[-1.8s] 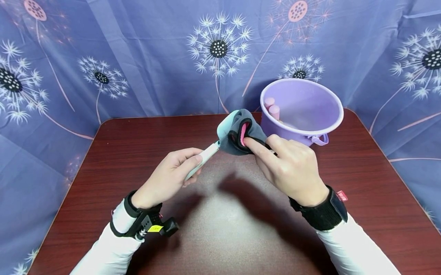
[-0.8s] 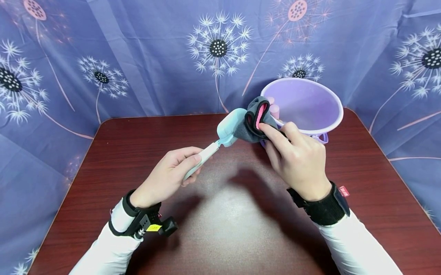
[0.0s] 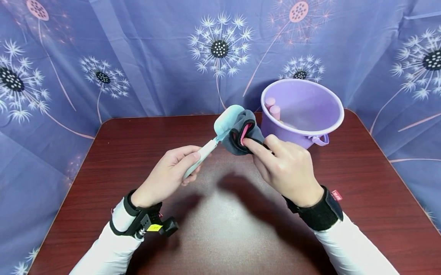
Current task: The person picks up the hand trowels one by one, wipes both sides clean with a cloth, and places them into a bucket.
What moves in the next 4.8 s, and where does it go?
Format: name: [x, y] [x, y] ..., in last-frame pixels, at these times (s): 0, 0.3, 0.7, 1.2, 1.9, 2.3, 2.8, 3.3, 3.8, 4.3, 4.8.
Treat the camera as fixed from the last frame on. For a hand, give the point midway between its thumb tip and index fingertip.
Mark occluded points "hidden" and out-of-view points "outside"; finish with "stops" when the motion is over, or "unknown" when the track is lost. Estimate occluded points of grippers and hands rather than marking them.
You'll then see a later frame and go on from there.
light blue hand trowel with white handle: [214, 142] [212, 139] [209, 137] [208, 135] [211, 138] [213, 140] [214, 141] [215, 140] [214, 140] [216, 142] [217, 149]
gray and pink cloth with black trim: [243, 134] [238, 139] [233, 146] [229, 152] [243, 137] [249, 131] [247, 132] [237, 145] [233, 152] [232, 154] [238, 147]
right hand: [253, 144] [248, 149] [243, 155] [239, 161] [251, 145] [260, 139] [257, 142] [246, 153] [243, 160] [244, 160] [250, 152]

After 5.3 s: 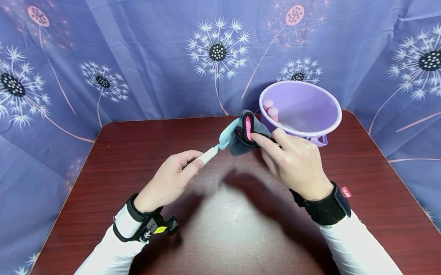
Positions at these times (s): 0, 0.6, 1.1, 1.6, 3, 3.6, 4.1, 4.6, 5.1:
light blue hand trowel with white handle: [217, 148] [217, 148] [216, 147] [214, 144] [211, 141] [213, 126] [224, 107] [249, 91] [278, 87]
gray and pink cloth with black trim: [248, 134] [253, 128] [247, 132] [237, 143] [238, 153] [238, 155] [238, 157] [239, 160] [240, 164]
left hand: [207, 164] [207, 164] [206, 163] [204, 162] [201, 158] [204, 140] [215, 119] [239, 102] [269, 95]
right hand: [260, 139] [264, 134] [258, 139] [245, 152] [245, 159] [245, 161] [247, 163] [250, 165] [250, 168]

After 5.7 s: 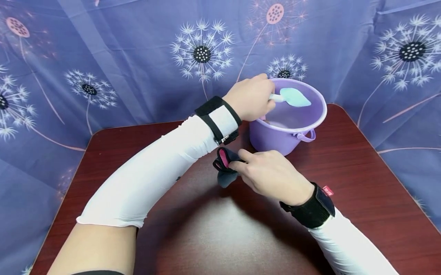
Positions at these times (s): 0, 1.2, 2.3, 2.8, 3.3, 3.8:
light blue hand trowel with white handle: [280, 98] [283, 126] [274, 122] stops
gray and pink cloth with black trim: [227, 167] [226, 173] [225, 171] [224, 170] [221, 165] [214, 155]
left hand: [272, 101] [281, 116] [275, 104] [244, 95] [214, 105] [188, 120]
right hand: [241, 168] [241, 174] [240, 173] [237, 172] [232, 167] [222, 150]

